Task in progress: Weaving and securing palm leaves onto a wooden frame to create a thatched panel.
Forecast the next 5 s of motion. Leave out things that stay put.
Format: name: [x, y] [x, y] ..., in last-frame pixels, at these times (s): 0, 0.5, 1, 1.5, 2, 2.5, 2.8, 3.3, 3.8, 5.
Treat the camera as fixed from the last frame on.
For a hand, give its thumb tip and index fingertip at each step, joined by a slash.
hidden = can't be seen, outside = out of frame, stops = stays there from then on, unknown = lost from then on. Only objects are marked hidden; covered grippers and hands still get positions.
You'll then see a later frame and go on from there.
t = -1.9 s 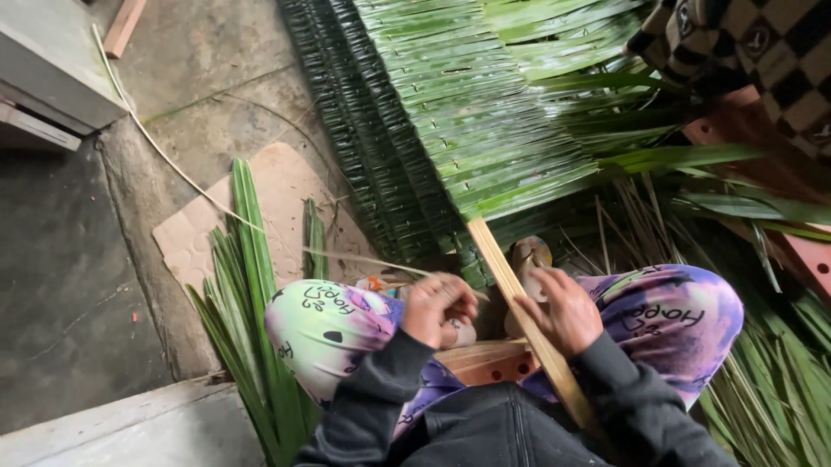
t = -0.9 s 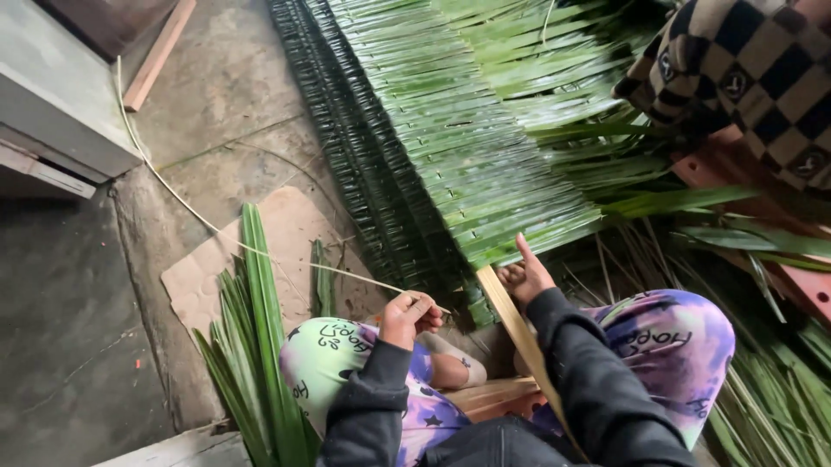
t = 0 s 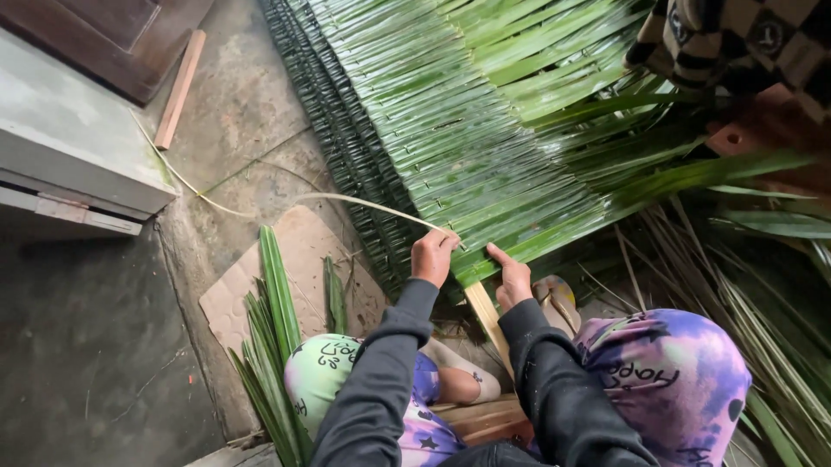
thatched palm leaf panel on a wooden slat: [448, 136] [452, 137] [452, 137] [447, 134] [443, 133] [437, 130] [438, 127] [434, 126] [434, 136] [430, 145]
long thin binding strip: [286, 201] [292, 194] [316, 171] [301, 153] [296, 162] [304, 176] [310, 160] [308, 149] [302, 162] [289, 166]
left hand: [459, 241]/[457, 240] [470, 243]/[466, 243] [466, 237]/[460, 240] [432, 253]/[432, 252] [454, 257]/[463, 255] [497, 342]/[495, 346] [470, 348]/[474, 338] [456, 300]/[456, 297] [458, 283]/[460, 272] [460, 282]/[462, 276]
right hand: [485, 240]/[500, 250] [486, 241]/[502, 250] [486, 240]/[501, 248] [484, 241]/[500, 249] [488, 241]/[502, 250] [491, 245]/[494, 250] [492, 247]/[489, 250] [472, 240]/[488, 249] [474, 245]/[491, 256] [472, 249]/[487, 261]

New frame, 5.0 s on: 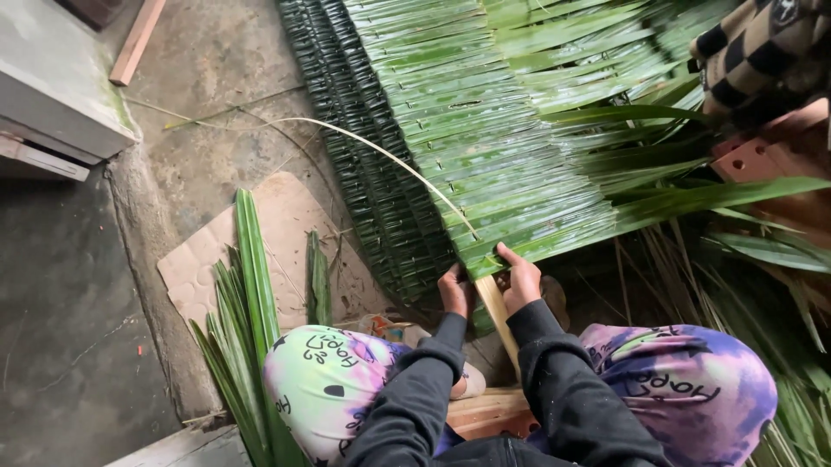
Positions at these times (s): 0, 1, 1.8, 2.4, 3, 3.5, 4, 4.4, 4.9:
thatched palm leaf panel on a wooden slat: [470, 127] [472, 127] [472, 130] [471, 133] [473, 130] [482, 124] [496, 118] [499, 117] [493, 111]
long thin binding strip: [318, 123] [321, 122] [325, 126] [323, 126] [322, 127] [356, 137] [392, 135] [520, 197] [493, 251]
left hand: [472, 273]/[476, 266] [461, 267]/[473, 262] [473, 273]/[479, 266] [476, 266]/[478, 261] [467, 276]/[477, 272] [493, 266]/[490, 256] [517, 252]/[521, 252] [529, 270]/[559, 260] unknown
right hand: [495, 241]/[506, 256] [493, 238]/[503, 252] [497, 242]/[506, 257] [500, 241]/[509, 257] [500, 244]/[510, 258] [507, 238]/[512, 254] [512, 239]/[524, 250] [516, 240]/[524, 255] [510, 240]/[521, 248]

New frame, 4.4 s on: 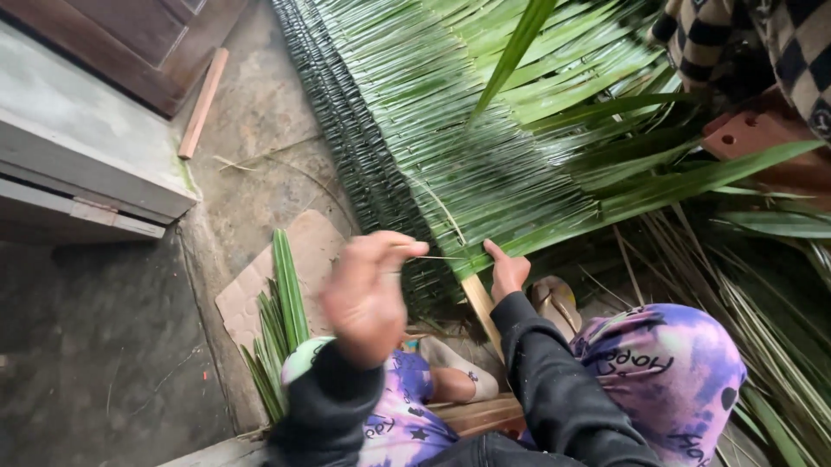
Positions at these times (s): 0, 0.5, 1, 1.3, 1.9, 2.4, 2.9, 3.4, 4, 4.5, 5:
thatched palm leaf panel on a wooden slat: [452, 132] [449, 128] [446, 123] [444, 132] [444, 133] [429, 143] [429, 144] [426, 142] stops
long thin binding strip: [435, 201] [445, 255] [450, 281] [417, 225] [425, 196] [424, 207] [468, 338] [513, 302] [542, 363] [535, 320] [545, 360]
right hand: [488, 241]/[502, 254] [486, 241]/[502, 248] [505, 228]/[516, 244] [502, 234]/[515, 241] [503, 233]/[518, 242] [473, 249]/[482, 260] [479, 244]/[475, 250] [483, 248]/[483, 265] [486, 240]/[486, 248] [480, 263]/[478, 246] [482, 240]/[477, 245]

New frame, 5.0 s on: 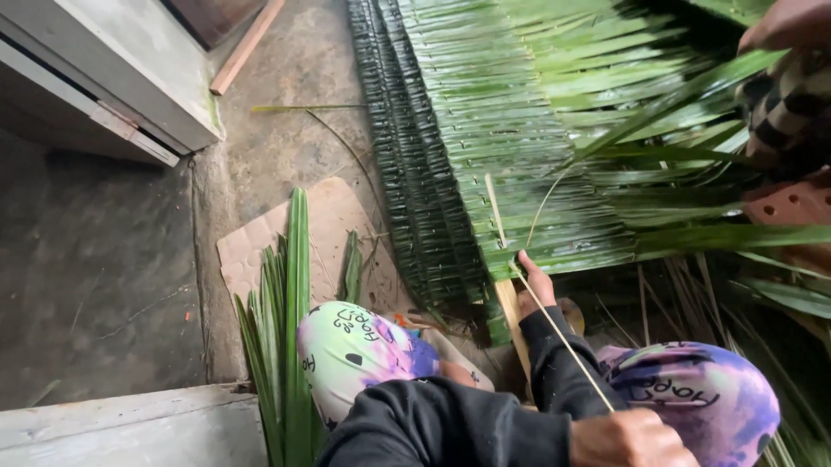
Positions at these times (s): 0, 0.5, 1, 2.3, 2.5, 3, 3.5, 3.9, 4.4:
long thin binding strip: [597, 387] [587, 388] [681, 366] [681, 366] [681, 366] [681, 366] [681, 366] [681, 366] [625, 395]
left hand: [675, 465]/[685, 465] outside [510, 214]/[513, 210] [476, 222]/[474, 218] [475, 237]/[472, 233] [484, 242]/[482, 243] [499, 249]/[497, 245] [504, 248]/[499, 232] [553, 322]/[555, 319]

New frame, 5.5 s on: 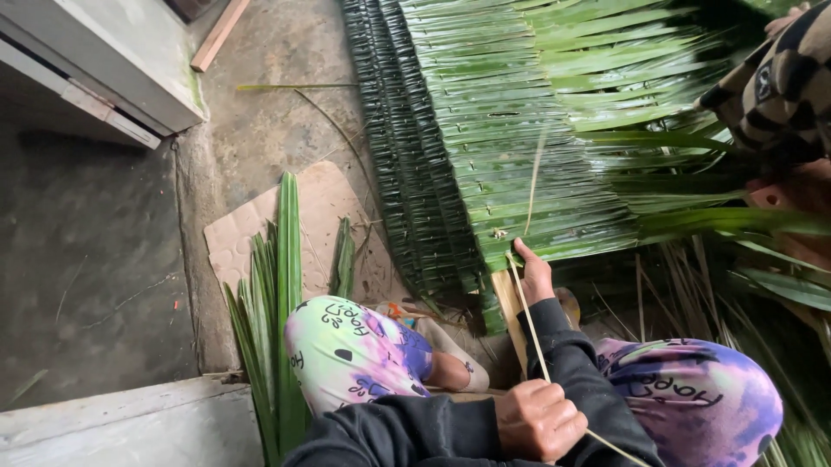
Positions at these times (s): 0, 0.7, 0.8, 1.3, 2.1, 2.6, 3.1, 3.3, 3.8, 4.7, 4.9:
thatched palm leaf panel on a wooden slat: [499, 127] [496, 125] [495, 126] [497, 123] [500, 117] [493, 104] [472, 94] [473, 98] [476, 94] [451, 115] [451, 115]
long thin binding strip: [552, 389] [545, 392] [546, 393] [571, 260] stops
long bright green palm leaf: [288, 301] [288, 301] [288, 301] [288, 301] [288, 301] [288, 301] [288, 301] [288, 301] [288, 301] [288, 301] [226, 358]
left hand: [581, 417]/[568, 426] [580, 434]/[567, 441] [581, 433]/[570, 441] [491, 231]/[471, 231] [506, 239]/[484, 235] [502, 215]/[489, 217] [488, 210]/[477, 212] [486, 214]/[475, 217] [483, 209]/[472, 214] [315, 359]/[291, 351] [306, 366]/[297, 362]
right hand: [520, 241]/[517, 244] [521, 236]/[516, 238] [522, 236]/[517, 237] [521, 233]/[516, 242] [514, 244]/[524, 256] [528, 230]/[521, 241] [512, 222]/[512, 235] [509, 225]/[509, 239] [520, 218]/[514, 233] [530, 296]/[545, 275] [514, 303]/[522, 280]

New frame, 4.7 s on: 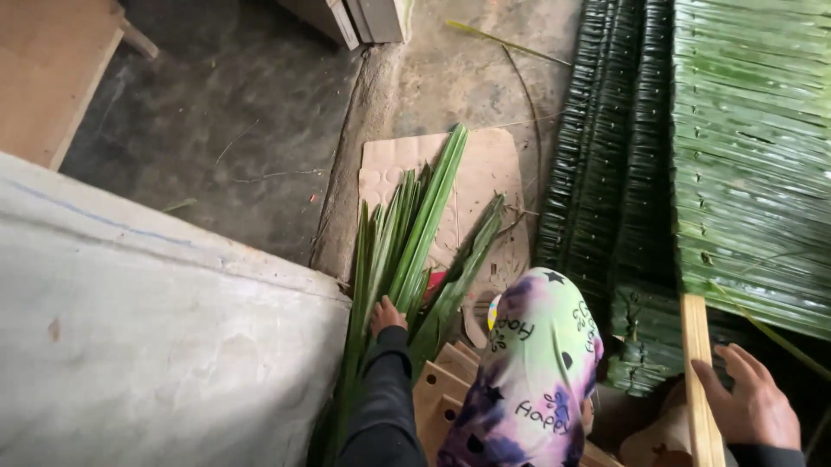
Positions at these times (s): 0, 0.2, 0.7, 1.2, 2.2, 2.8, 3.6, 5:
long bright green palm leaf: [400, 288] [403, 294] [443, 295] [601, 409] [615, 401] [572, 365] [624, 398] [599, 416]
long dark green palm leaf: hidden hidden hidden hidden [402, 325] [500, 313] [538, 336] [497, 338]
left hand: [402, 312]/[384, 294] [390, 314]/[385, 307] [420, 340]/[417, 321] [432, 354]/[436, 350] [408, 331]/[405, 321] [469, 362]/[472, 337] [499, 389]/[495, 360] [444, 380]/[452, 348]
right hand: [697, 368]/[721, 354] [694, 371]/[712, 352] [656, 301]/[667, 259] [728, 339]/[723, 290] [740, 354]/[733, 315] [595, 320]/[590, 308] [591, 335]/[590, 325] [563, 329]/[557, 319]

